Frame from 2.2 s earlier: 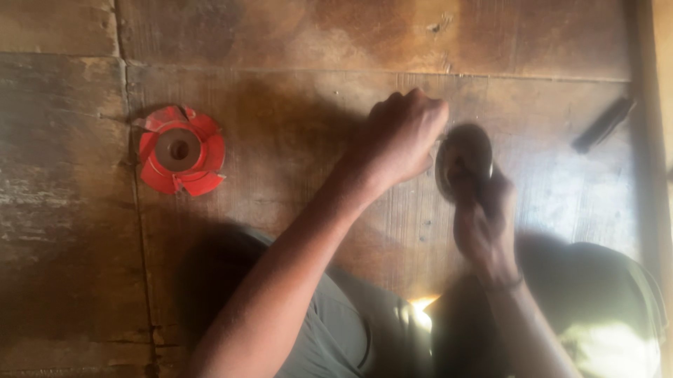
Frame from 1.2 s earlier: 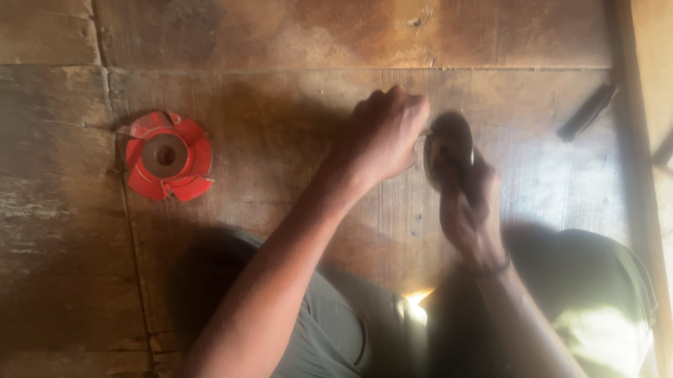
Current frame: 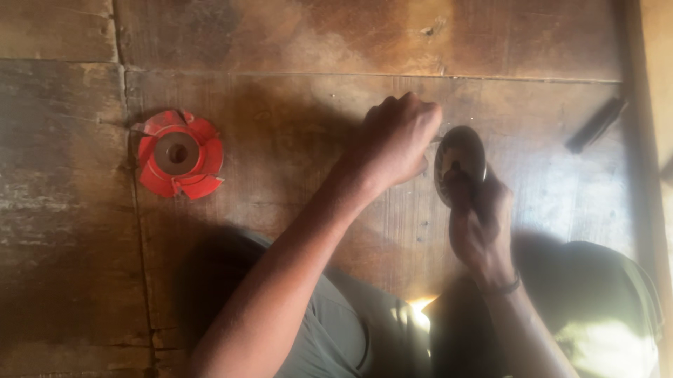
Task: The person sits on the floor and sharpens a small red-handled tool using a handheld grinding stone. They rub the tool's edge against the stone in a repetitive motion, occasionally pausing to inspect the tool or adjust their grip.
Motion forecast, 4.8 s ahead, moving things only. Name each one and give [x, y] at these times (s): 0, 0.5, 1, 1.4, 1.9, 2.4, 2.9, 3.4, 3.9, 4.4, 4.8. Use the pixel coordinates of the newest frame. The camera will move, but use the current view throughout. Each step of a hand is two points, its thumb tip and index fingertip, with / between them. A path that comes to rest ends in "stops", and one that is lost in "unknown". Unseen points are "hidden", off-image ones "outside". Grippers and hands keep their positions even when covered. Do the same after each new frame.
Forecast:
round grinding disc: [460, 166] [455, 159] [452, 146] [459, 163] [453, 158] [452, 147] [449, 144] [512, 150] [532, 144] [578, 162] [559, 155]
red cutter head: hidden hidden hidden hidden hidden hidden hidden [421, 130] [420, 128] [403, 123] [405, 108]
left hand: [405, 131]/[412, 130] [405, 130]/[410, 128] [402, 131]/[410, 129] [401, 130]/[409, 128] [403, 130]/[409, 127] [404, 131]/[411, 129] [400, 131]/[408, 130] [406, 132]/[401, 133] [397, 139]/[403, 136] [387, 151]/[419, 122] [405, 121]/[429, 98]
right hand: [455, 164]/[451, 137] [454, 160]/[445, 138] [452, 155]/[439, 148] [455, 156]/[451, 130] [453, 160]/[441, 149] [449, 158]/[440, 151] [448, 162]/[437, 152] [511, 151]/[510, 130] [538, 148]/[540, 115] [591, 146]/[629, 114] [577, 148]/[597, 118]

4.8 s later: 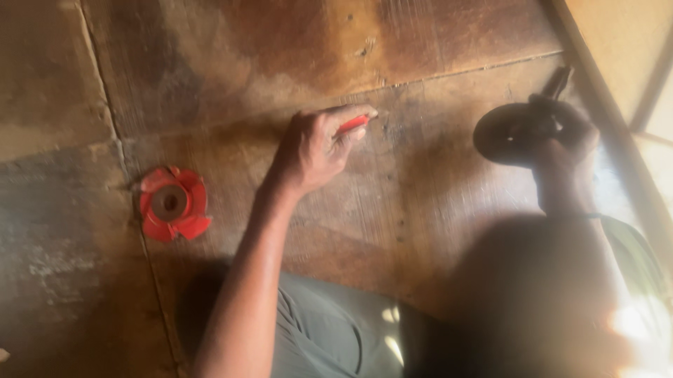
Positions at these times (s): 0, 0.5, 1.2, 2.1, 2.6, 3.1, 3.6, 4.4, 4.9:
round grinding disc: [515, 135] [497, 138] [468, 133] [400, 160] [422, 138] [409, 153] [409, 161] [395, 182] [393, 181]
red cutter head: [353, 124] [356, 127] [364, 137] [374, 126] [356, 149] [360, 134] [359, 116] [371, 137] [370, 139]
left hand: [357, 135]/[370, 111] [359, 131]/[378, 104] [369, 141]/[391, 120] [381, 149]/[394, 150] [353, 145]/[367, 155] [386, 135]/[378, 133] [374, 109]/[364, 120] [360, 104]/[370, 112] [362, 104]/[371, 114]
right hand: [527, 125]/[538, 95] [513, 130]/[516, 101] [496, 131]/[474, 119] [416, 131]/[399, 138] [425, 141]/[430, 125] [412, 153]/[409, 140] [408, 160]/[402, 146] [393, 178]/[391, 154] [389, 174]/[385, 152]

